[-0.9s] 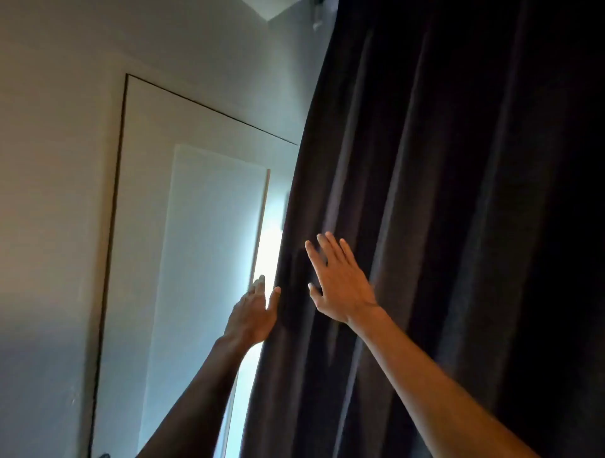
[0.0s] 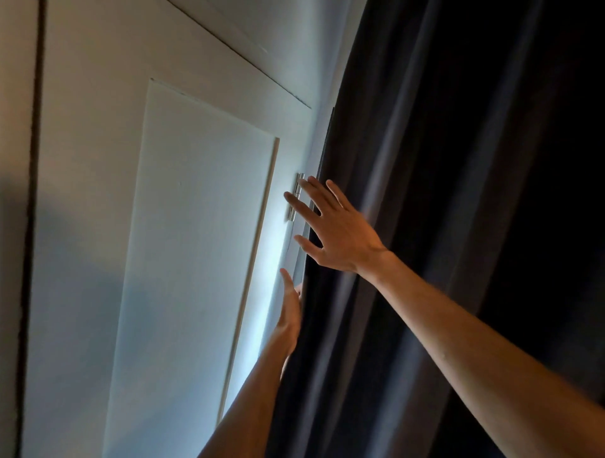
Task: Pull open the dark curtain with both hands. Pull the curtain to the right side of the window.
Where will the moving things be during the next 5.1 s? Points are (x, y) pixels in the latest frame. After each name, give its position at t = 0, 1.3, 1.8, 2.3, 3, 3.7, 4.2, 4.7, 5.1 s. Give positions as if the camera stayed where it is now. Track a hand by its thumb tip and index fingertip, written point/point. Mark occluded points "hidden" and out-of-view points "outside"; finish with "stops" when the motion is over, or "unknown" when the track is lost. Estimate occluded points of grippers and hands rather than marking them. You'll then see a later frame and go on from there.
dark grey curtain: (463, 227) (483, 222) (469, 227) (487, 223) outside hidden hidden hidden hidden
left hand: (285, 268)/(328, 274) (328, 308)/(354, 320) (311, 302)/(328, 328) (329, 310)/(332, 349) (517, 374)/(498, 420) outside unknown
right hand: (296, 235)/(291, 189) (305, 251)/(308, 222) (307, 263)/(328, 248) (326, 282)/(349, 254) (544, 344)/(575, 312) outside unknown

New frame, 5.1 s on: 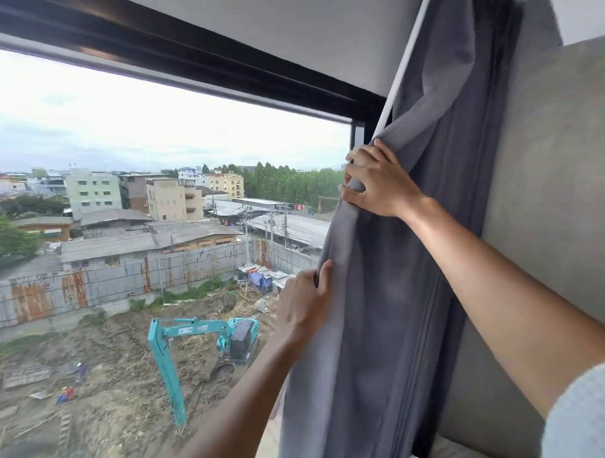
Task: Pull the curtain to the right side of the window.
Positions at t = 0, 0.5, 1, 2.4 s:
dark grey curtain: (402, 241) (408, 232) (418, 234) (442, 243)
left hand: (329, 259)/(319, 293) (352, 254)/(346, 277) (373, 256)/(367, 279) (368, 339)/(361, 329)
right hand: (342, 187)/(353, 185) (360, 191)/(369, 190) (380, 192)/(384, 195) (369, 236)/(354, 221)

